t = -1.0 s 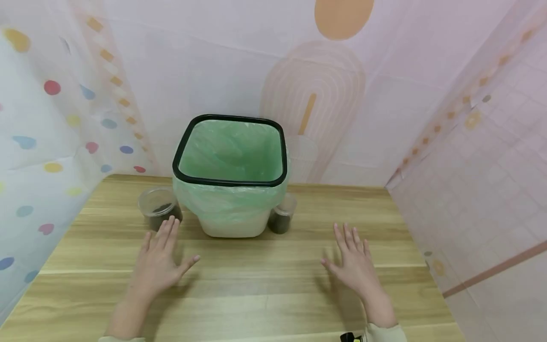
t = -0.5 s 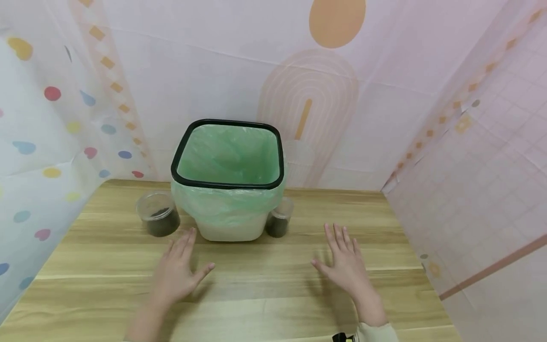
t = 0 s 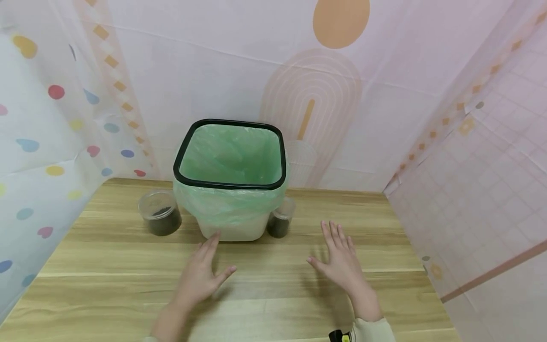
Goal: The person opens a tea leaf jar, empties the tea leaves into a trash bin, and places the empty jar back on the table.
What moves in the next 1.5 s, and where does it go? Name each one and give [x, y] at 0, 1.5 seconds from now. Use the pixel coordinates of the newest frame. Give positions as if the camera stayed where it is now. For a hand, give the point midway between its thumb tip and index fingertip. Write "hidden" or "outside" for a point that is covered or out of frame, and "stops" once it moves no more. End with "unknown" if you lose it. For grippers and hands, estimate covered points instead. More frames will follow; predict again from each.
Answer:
left hand: [215, 248] [262, 244]
right hand: [303, 238] [283, 218]

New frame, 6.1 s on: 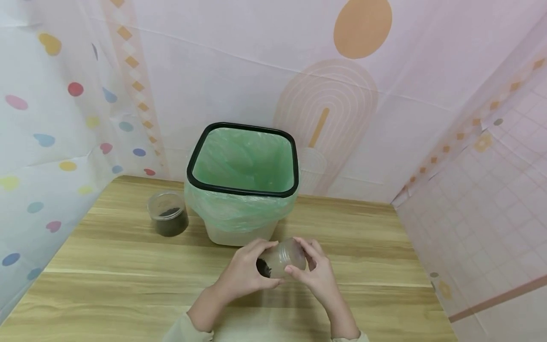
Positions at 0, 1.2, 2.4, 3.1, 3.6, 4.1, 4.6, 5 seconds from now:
narrow clear tea jar: [277, 261] [278, 262] [277, 262] [282, 268] [281, 274] stops
clear round jar lid: [294, 255] [294, 256] [295, 256] [301, 264] [301, 268] [301, 265] stops
left hand: [268, 261] [267, 261] [268, 262] [273, 269] [275, 274] [275, 271] stops
right hand: [276, 251] [284, 249] [284, 251] [286, 258] [286, 264] [287, 260] stops

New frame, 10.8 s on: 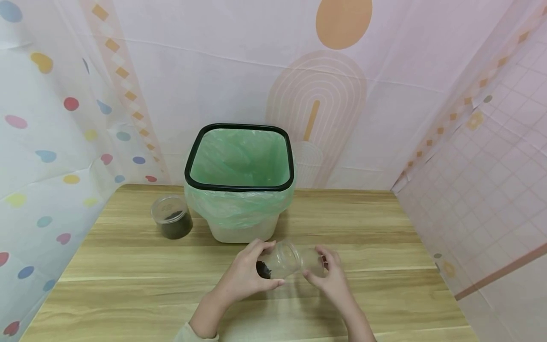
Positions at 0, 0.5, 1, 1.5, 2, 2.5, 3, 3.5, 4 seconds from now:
narrow clear tea jar: [278, 261] [277, 261] [276, 261] [276, 260] [270, 255] [265, 252] [262, 250] [258, 246] [249, 237]
clear round jar lid: [314, 262] [310, 274] [308, 281] stops
left hand: [269, 261] [268, 261] [267, 260] [266, 259] [260, 253] [256, 252] [253, 249] [248, 244] [240, 236]
right hand: [296, 257] [295, 267] [293, 277] [293, 278] [294, 272] [301, 244] [286, 206] [280, 179] [276, 180]

